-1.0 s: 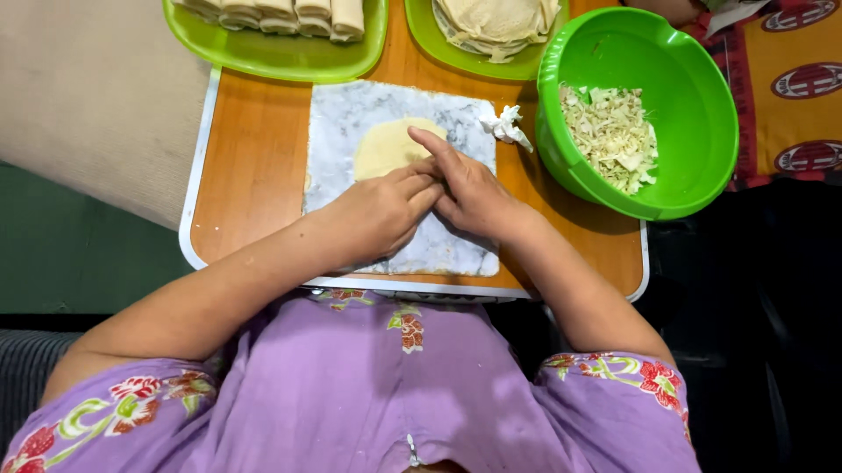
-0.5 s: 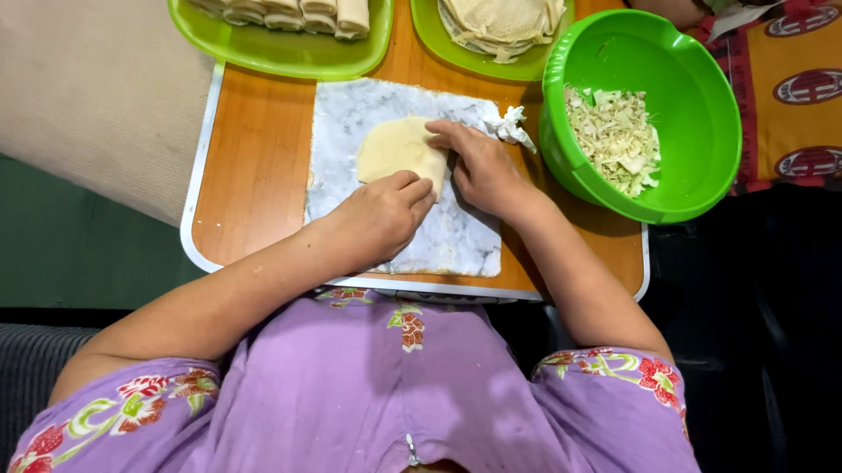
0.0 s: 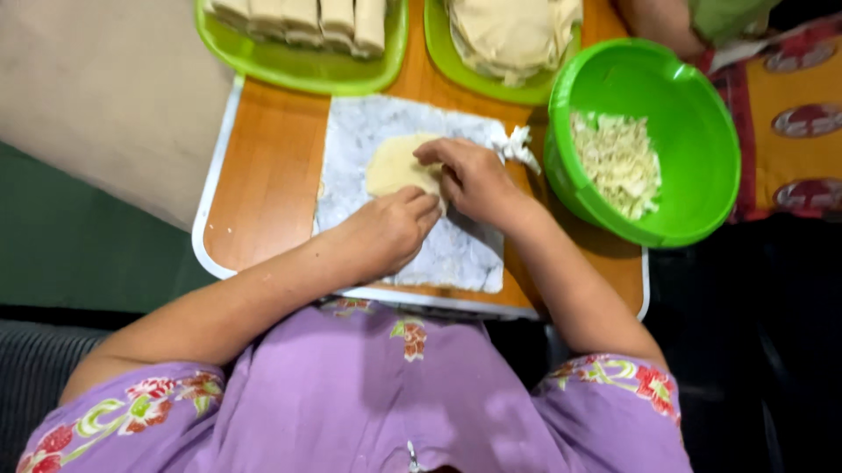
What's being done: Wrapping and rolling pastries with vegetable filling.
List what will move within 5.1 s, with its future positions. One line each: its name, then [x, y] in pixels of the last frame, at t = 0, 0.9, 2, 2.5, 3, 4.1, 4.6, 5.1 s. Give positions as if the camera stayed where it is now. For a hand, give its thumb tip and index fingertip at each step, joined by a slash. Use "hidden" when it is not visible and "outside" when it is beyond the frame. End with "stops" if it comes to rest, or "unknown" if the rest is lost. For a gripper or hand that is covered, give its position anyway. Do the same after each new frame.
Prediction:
pastry wrapper with vegetable filling: [403, 171] [405, 162] [406, 162] [414, 168] [419, 168] [418, 177] stops
left hand: [421, 231]/[432, 215] [360, 197]/[362, 173] [378, 185]/[373, 183] [388, 198]/[390, 189] [396, 209]/[404, 200] [400, 221]/[403, 215] [408, 224]/[413, 212] [409, 222]/[412, 202]
right hand: [444, 169]/[423, 154] [409, 195]/[401, 179] [399, 202]/[392, 189] [426, 188]/[412, 144] [428, 186]/[419, 148] [433, 176]/[432, 152] [424, 172]/[428, 157] [426, 176]/[425, 167]

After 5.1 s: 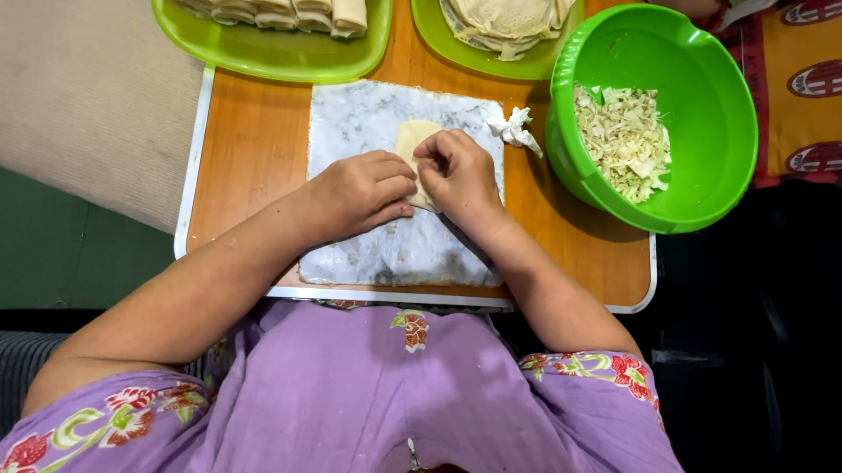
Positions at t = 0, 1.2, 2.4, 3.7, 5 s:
pastry wrapper with vegetable filling: [417, 166] [429, 153] [428, 150] [438, 140] [433, 151]
left hand: [409, 214]/[410, 193] [415, 173]/[417, 161] [416, 148]/[408, 138] [426, 147]/[436, 125] [421, 139]/[426, 123]
right hand: [425, 162]/[424, 153] [444, 170]/[452, 145] [433, 174]/[438, 164] [449, 151]/[458, 132] [445, 143]/[447, 133]

